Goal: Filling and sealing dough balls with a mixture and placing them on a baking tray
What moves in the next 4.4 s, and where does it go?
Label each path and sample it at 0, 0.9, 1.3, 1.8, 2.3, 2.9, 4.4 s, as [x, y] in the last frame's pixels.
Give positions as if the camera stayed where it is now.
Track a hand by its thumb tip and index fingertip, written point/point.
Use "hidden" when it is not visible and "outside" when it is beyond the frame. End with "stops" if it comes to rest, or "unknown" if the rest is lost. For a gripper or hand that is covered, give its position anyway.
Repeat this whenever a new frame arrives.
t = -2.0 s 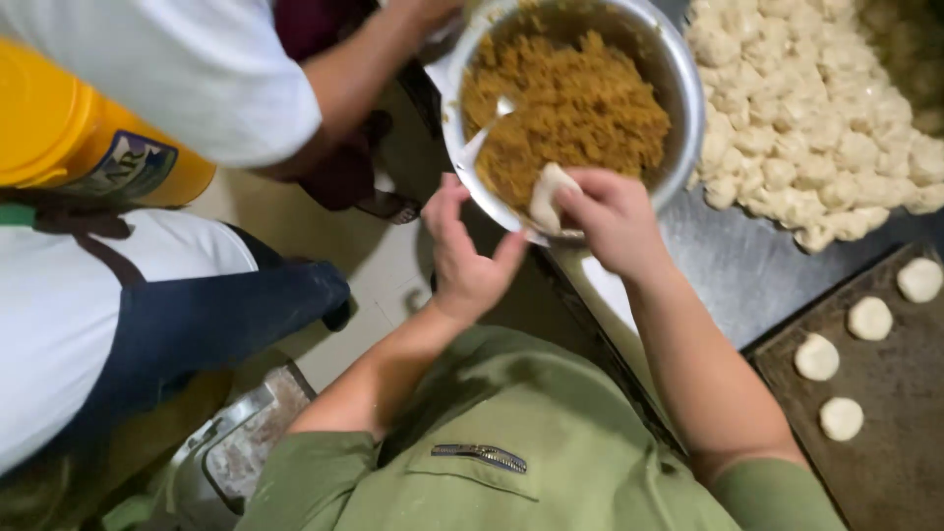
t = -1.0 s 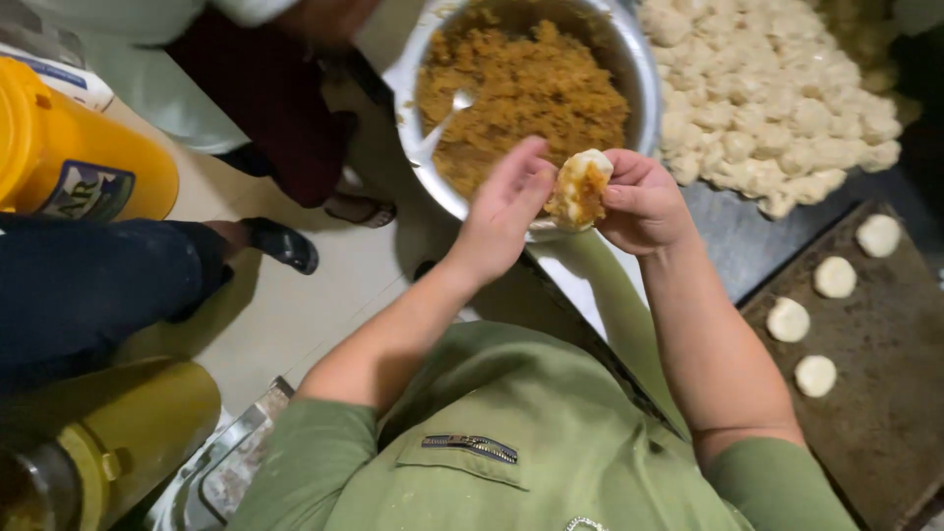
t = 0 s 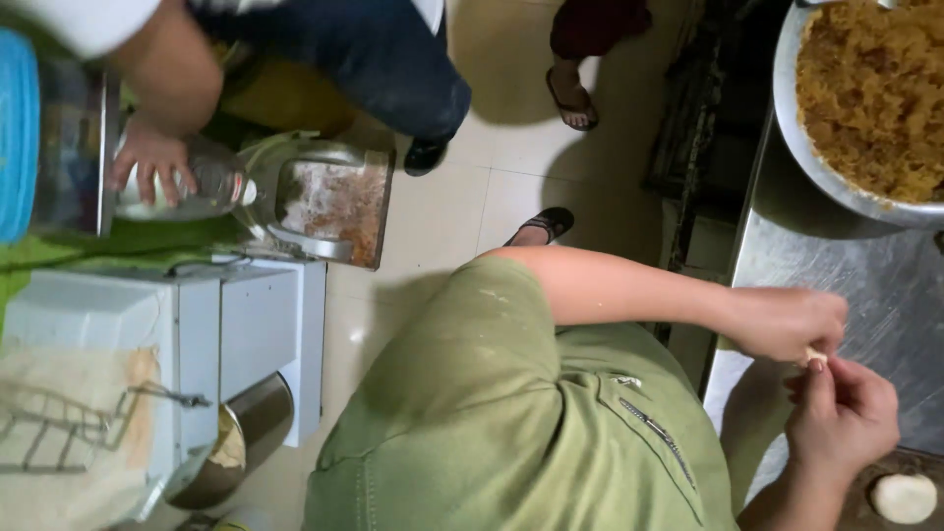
pale dough ball: [814, 357] [750, 348] [893, 485] outside stops
pale dough ball: hidden hidden hidden outside [927, 521] [821, 192] [923, 320]
left hand: [807, 358]/[812, 358] [905, 299]/[901, 267] outside outside outside [805, 230]/[853, 135] outside
right hand: [818, 357]/[825, 358] [792, 350]/[830, 362] outside outside [902, 516]/[932, 516] [860, 185]/[852, 180] [917, 320]/[943, 314]

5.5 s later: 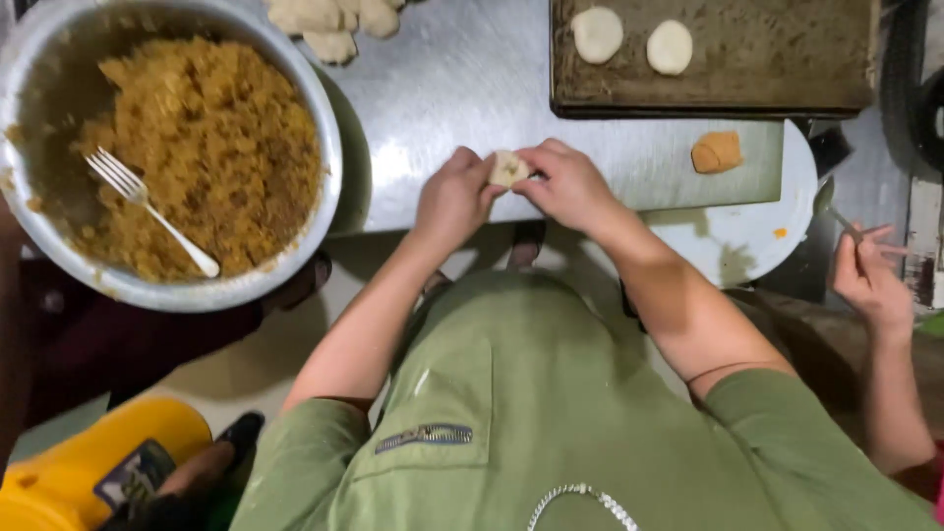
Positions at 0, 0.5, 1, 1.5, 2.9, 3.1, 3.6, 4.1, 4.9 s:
pale dough ball: [507, 170] [501, 166] [474, 182] [476, 173] outside stops
pale dough ball: hidden hidden hidden hidden hidden outside [685, 54] [510, 174] [199, 245]
left hand: [501, 183]/[491, 152] [498, 191]/[489, 158] [377, 176]/[361, 162] [493, 185]/[496, 174] [537, 86]/[521, 57] outside [679, 54]/[669, 53] [462, 173]/[468, 168] [256, 294]/[270, 285]
right hand: [514, 180]/[515, 150] [523, 176]/[519, 158] [500, 183]/[490, 166] [520, 171]/[512, 168] [738, 46]/[737, 47] [792, 96]/[785, 95] [698, 57]/[687, 11] [523, 159]/[526, 156] [220, 259]/[229, 247]

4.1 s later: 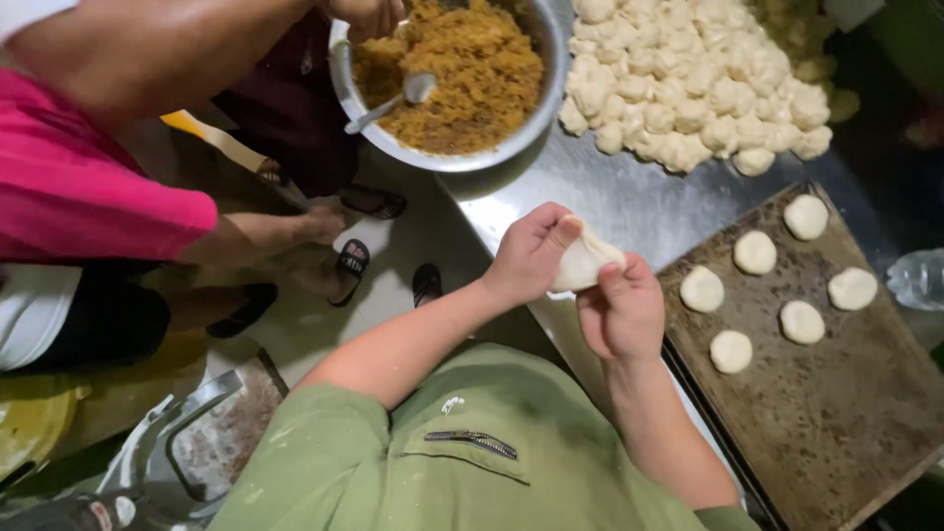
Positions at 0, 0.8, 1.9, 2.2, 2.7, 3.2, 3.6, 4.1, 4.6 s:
pale dough ball: [584, 258] [419, 103] [530, 143] [574, 229] [577, 290] [562, 300] [572, 306] [572, 304] [729, 385]
left hand: [565, 221]/[569, 227] [378, 140]/[388, 149] [468, 154]/[481, 140] [560, 198]/[575, 210] [581, 293]/[587, 258] [565, 299]/[568, 289] [552, 295]/[573, 270] [558, 304]/[575, 287] [670, 194]/[686, 164]
right hand: [600, 260]/[604, 262] [393, 104]/[404, 107] [533, 128]/[526, 120] [576, 242]/[584, 220] [599, 294]/[604, 283] [572, 301]/[576, 299] [576, 321]/[602, 310] [584, 302]/[594, 295] [743, 393]/[757, 401]

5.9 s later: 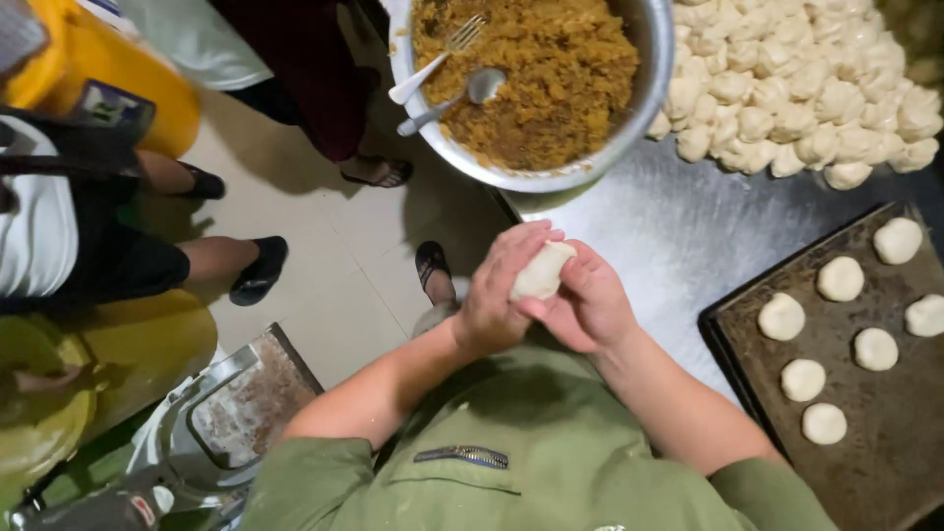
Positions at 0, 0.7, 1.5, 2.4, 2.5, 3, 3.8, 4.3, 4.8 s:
pale dough ball: [540, 271] [469, 142] [646, 195] [631, 306] [629, 310] [628, 308] [636, 301] [646, 321] [894, 398]
left hand: [543, 318]/[547, 232] [446, 163]/[455, 177] [622, 177]/[642, 171] [642, 324]/[649, 295] [640, 335]/[647, 305] [611, 319]/[635, 299] [618, 330]/[636, 309] [598, 325]/[611, 309] [734, 274]/[745, 255]
right hand: [570, 256]/[560, 257] [450, 125]/[464, 140] [683, 229]/[671, 193] [642, 338]/[661, 303] [642, 335]/[657, 311] [639, 335]/[664, 324] [614, 332]/[643, 314] [676, 345]/[691, 337] [894, 465]/[898, 458]

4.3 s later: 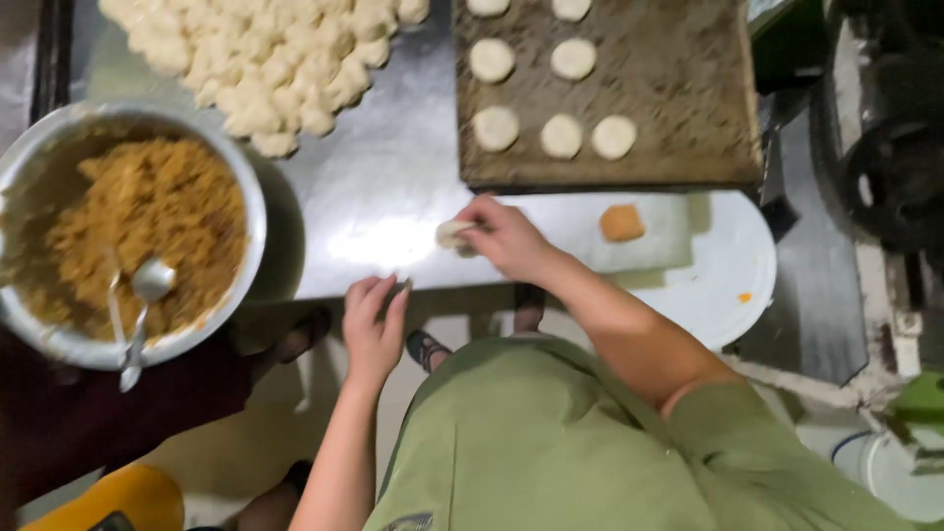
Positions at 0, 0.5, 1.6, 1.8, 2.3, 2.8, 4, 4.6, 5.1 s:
pale dough ball: [457, 235] [631, 70] stops
pale dough ball: hidden hidden [386, 253] [344, 265] [124, 205] [159, 218] [142, 208] [173, 293] [177, 323]
left hand: [405, 294]/[397, 275] [436, 150]/[420, 134] [357, 245]/[360, 241] [271, 307]/[276, 260] [243, 328]/[259, 331] [239, 312]/[273, 305] [247, 313]/[267, 298] [245, 312]/[266, 304] [255, 313]/[265, 312]
right hand: [468, 233]/[467, 217] [657, 113]/[654, 105] [412, 270]/[412, 265] [352, 250]/[358, 249] [137, 219]/[166, 227] [160, 229]/[189, 221] [156, 206]/[182, 209] [195, 305]/[204, 297] [203, 340]/[199, 313]

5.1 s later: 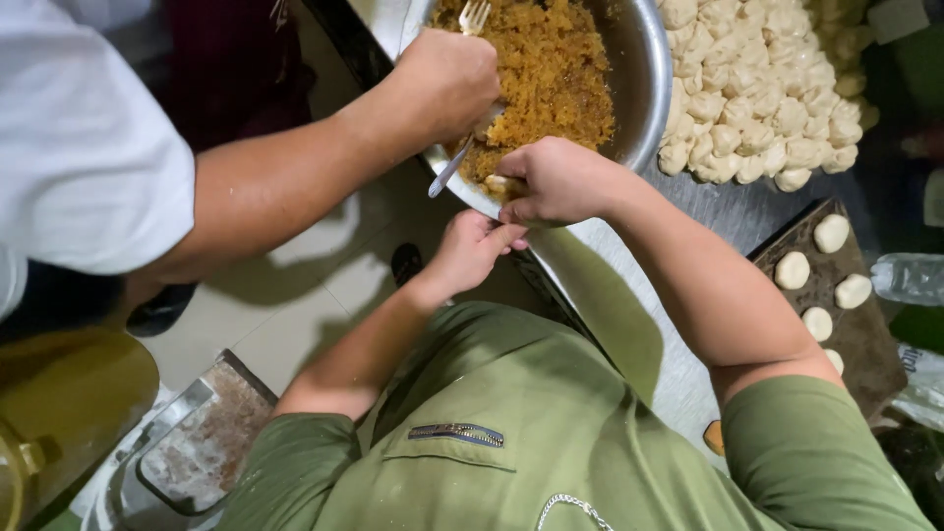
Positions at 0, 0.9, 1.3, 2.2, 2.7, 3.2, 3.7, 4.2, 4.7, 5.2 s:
pale dough ball: [501, 183] [673, 260] [677, 327] [637, 329] [620, 330] [642, 330] [690, 342] [902, 335] stops
pale dough ball: hidden hidden hidden hidden hidden hidden hidden [852, 218] [833, 175] [867, 413]
left hand: [522, 229]/[525, 234] [696, 270]/[694, 250] [718, 351]/[706, 303] [650, 346]/[649, 340] [639, 334]/[629, 327] [644, 349]/[659, 335] [665, 330]/[679, 327] [782, 297]/[794, 288] [808, 194]/[809, 189] [794, 367]/[787, 363]
right hand: [506, 220]/[521, 196] [711, 286]/[705, 272] [716, 348]/[711, 337] [652, 345]/[652, 343] [645, 341]/[641, 352] [655, 353]/[662, 339] [716, 362]/[733, 360] [874, 392]/[879, 393] [896, 464]/[880, 454] [821, 403]/[842, 385]

